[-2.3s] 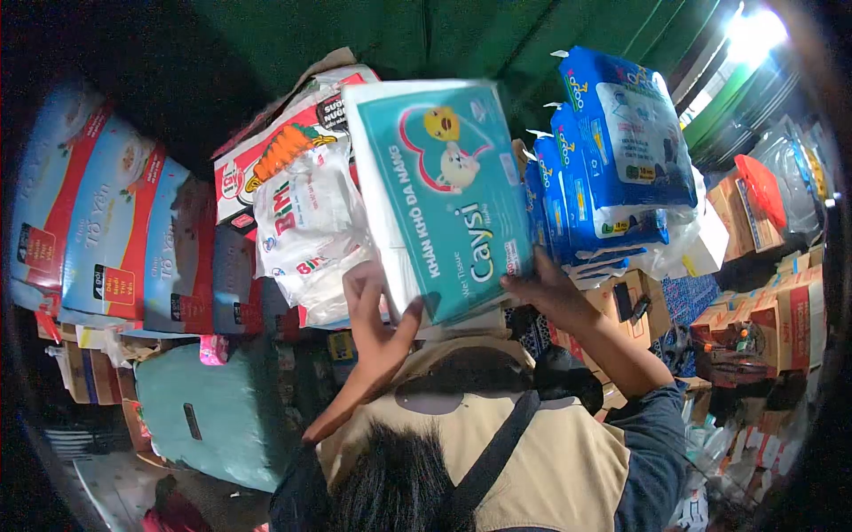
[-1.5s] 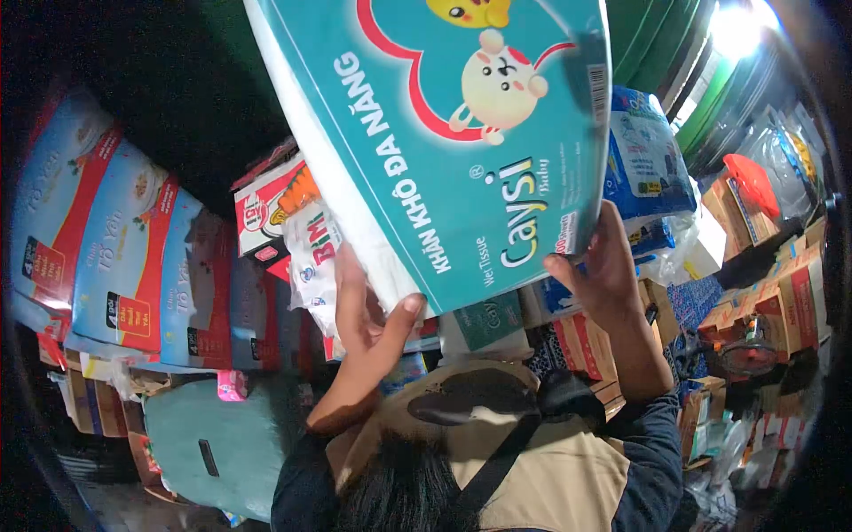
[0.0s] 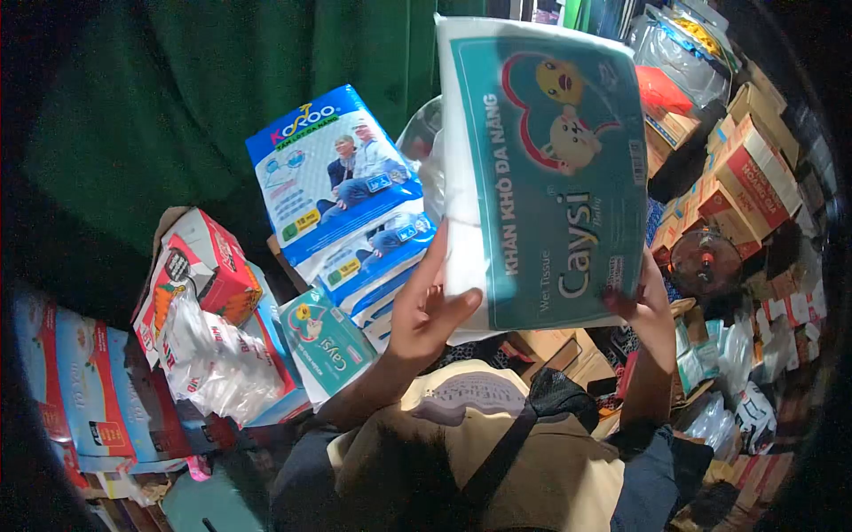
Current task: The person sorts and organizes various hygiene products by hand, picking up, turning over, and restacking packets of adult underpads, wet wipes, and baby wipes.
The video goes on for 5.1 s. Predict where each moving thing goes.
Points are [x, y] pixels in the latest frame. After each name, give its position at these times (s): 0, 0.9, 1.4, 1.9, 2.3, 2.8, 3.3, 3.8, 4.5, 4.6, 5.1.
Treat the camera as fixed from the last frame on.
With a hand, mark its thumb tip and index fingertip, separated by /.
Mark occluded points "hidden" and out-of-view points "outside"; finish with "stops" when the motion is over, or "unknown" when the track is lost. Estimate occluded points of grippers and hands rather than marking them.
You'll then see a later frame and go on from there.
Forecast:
teal Caysi wipes pack: [543, 180] [519, 232] [529, 226] [538, 173] [531, 155] [509, 148] [493, 159] stops
left hand: [475, 296]/[448, 221] [466, 273]/[457, 233] [485, 281]/[467, 226] [504, 222]/[479, 199] [519, 191]/[500, 184] [488, 166]/[460, 161] [457, 190]/[425, 186] [478, 192]/[462, 170] [494, 187]/[472, 164] [510, 180]/[488, 155] [532, 154]/[502, 127]
right hand: [603, 300]/[613, 233] [563, 278]/[565, 259] [572, 268]/[574, 251] [579, 209]/[573, 204] [559, 178]/[561, 180] [518, 187]/[520, 190] [543, 168]/[542, 171] [550, 158]/[542, 139] [551, 159]/[546, 136] [551, 158]/[547, 134] [539, 154]/[521, 134]

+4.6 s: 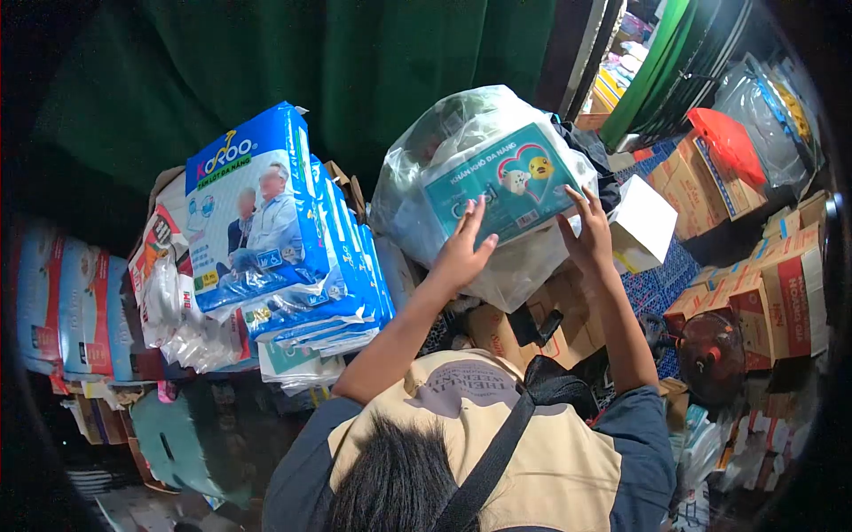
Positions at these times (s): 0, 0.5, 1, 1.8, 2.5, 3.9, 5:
teal Caysi wipes pack: [293, 358] [293, 358] [293, 358] [293, 358] [293, 358] [253, 374] [193, 418]
left hand: [493, 238]/[478, 197] [472, 271]/[463, 199] [362, 358]/[358, 263] [200, 441]/[203, 378] [242, 378]/[244, 366] [258, 388]/[253, 380] [240, 456]/[233, 450]
right hand: [564, 218]/[569, 187] [516, 243]/[508, 201] [430, 310]/[407, 251] [262, 420]/[240, 391] [311, 379]/[318, 359] [319, 377]/[320, 375] [287, 428]/[269, 398]

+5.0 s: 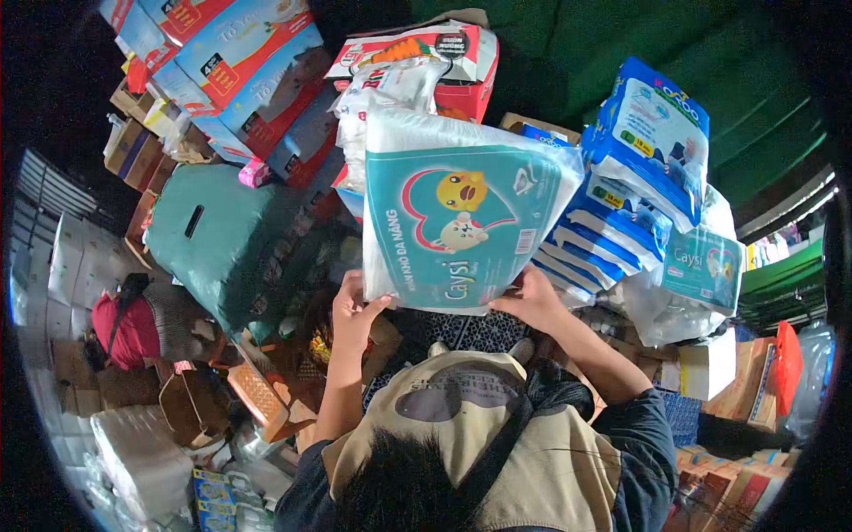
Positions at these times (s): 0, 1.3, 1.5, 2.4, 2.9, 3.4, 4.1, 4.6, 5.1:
teal Caysi wipes pack: [463, 213] [749, 293] [750, 315] [750, 294] [746, 229] [729, 213] stops
left hand: [387, 296]/[379, 283] [653, 308]/[663, 277] [676, 312]/[688, 287] [710, 297]/[697, 252] [704, 298]/[694, 267] [695, 291]/[685, 265] [694, 277]/[689, 257] [693, 299]/[696, 282] [678, 297]/[685, 280]
right hand: [493, 306]/[495, 265] [698, 381]/[717, 343] [701, 388]/[725, 355] [739, 319]/[733, 319] [737, 239]/[731, 239] [708, 214]/[703, 219] [719, 237]/[711, 251] [704, 288]/[700, 286] [693, 298]/[688, 290]

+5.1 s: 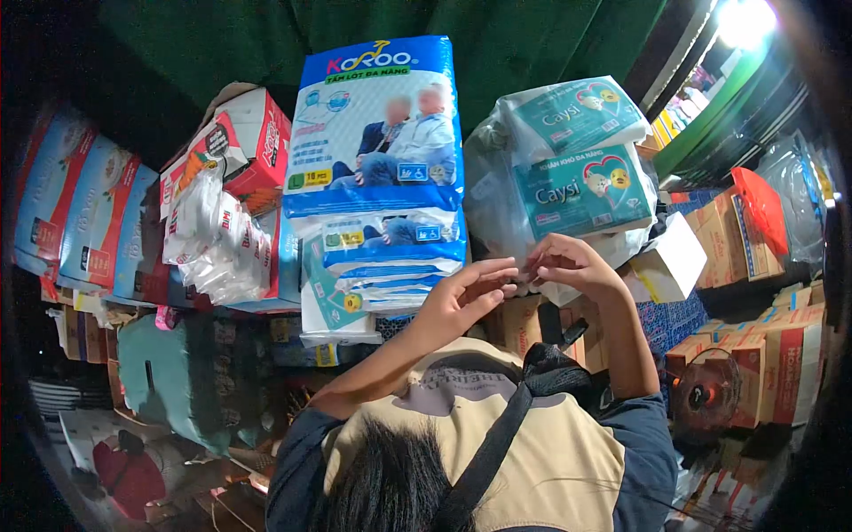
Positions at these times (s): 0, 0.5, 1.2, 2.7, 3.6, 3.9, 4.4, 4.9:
teal Caysi wipes pack: [330, 290] [330, 290] [330, 290] [338, 278] [305, 295] [290, 287] [237, 266] [224, 237]
left hand: [499, 295]/[510, 262] [345, 312]/[364, 268] [242, 301]/[255, 268] [324, 312]/[313, 305] [270, 317]/[280, 318] [258, 327]/[264, 316] [230, 346]/[225, 317] [218, 365]/[205, 318]
right hand: [541, 271]/[533, 262] [457, 333]/[444, 310] [324, 347]/[311, 329] [370, 337]/[356, 324] [328, 314]/[325, 328] [311, 324]/[317, 321] [273, 342]/[279, 312] [286, 372]/[290, 303]

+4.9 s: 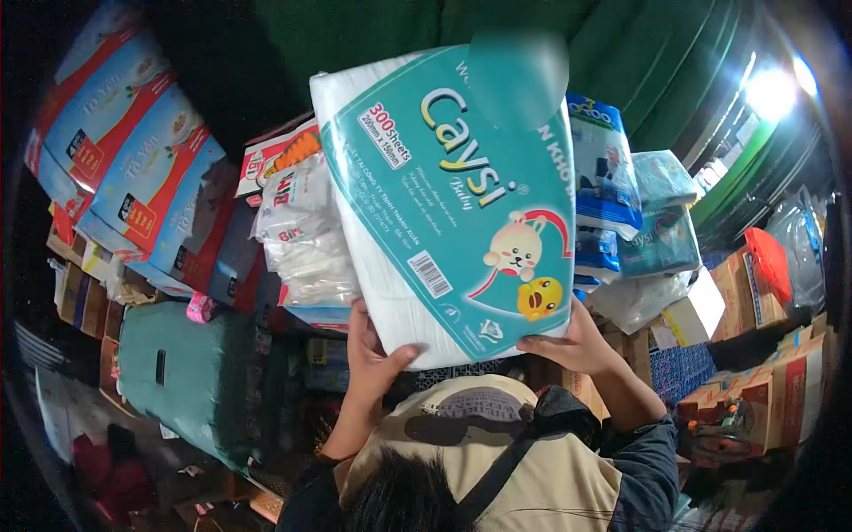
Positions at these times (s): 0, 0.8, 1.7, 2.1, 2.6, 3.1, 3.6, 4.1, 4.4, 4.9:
teal Caysi wipes pack: [453, 206] [666, 203] [717, 231] [706, 201] [709, 179] [693, 196] [683, 233] [679, 238] [675, 239] [674, 245]
left hand: [418, 347]/[382, 295] [615, 331]/[574, 258] [681, 275]/[672, 246] [678, 221]/[672, 210] [669, 197]/[642, 165] [671, 214]/[645, 182] [653, 249]/[636, 219] [649, 261]/[631, 231] [648, 260]/[628, 233] [639, 268]/[613, 240]
right hand: [521, 348]/[527, 282] [667, 352]/[676, 301] [711, 316]/[715, 288] [728, 246]/[708, 241] [716, 206]/[707, 200] [679, 213]/[667, 212] [714, 248]/[707, 247] [712, 248]/[710, 247] [706, 246]/[706, 245] [711, 248]/[719, 238]

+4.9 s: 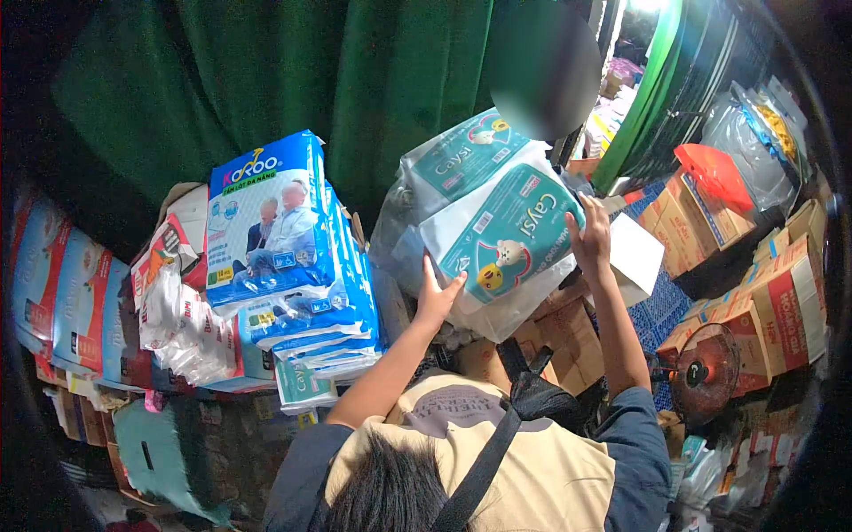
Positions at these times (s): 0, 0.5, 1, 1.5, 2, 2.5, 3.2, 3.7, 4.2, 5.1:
teal Caysi wipes pack: [503, 233] [502, 235] [497, 170] [481, 135] [469, 145] stops
left hand: [464, 276]/[427, 250] [461, 279]/[424, 253] [451, 189]/[423, 182] [435, 161]/[420, 153] [441, 175]/[419, 157] [455, 176]/[427, 150] [492, 236]/[436, 129] [262, 418]/[196, 235] [141, 415]/[126, 314] [120, 401]/[109, 359]
right hand: [572, 214]/[584, 195] [569, 221]/[576, 203] [585, 153]/[591, 146] [543, 127]/[553, 109] [526, 145]/[533, 117] [524, 149]/[527, 119] [505, 219]/[513, 137] [438, 310]/[416, 182] [287, 366]/[234, 243] [185, 391]/[152, 350]

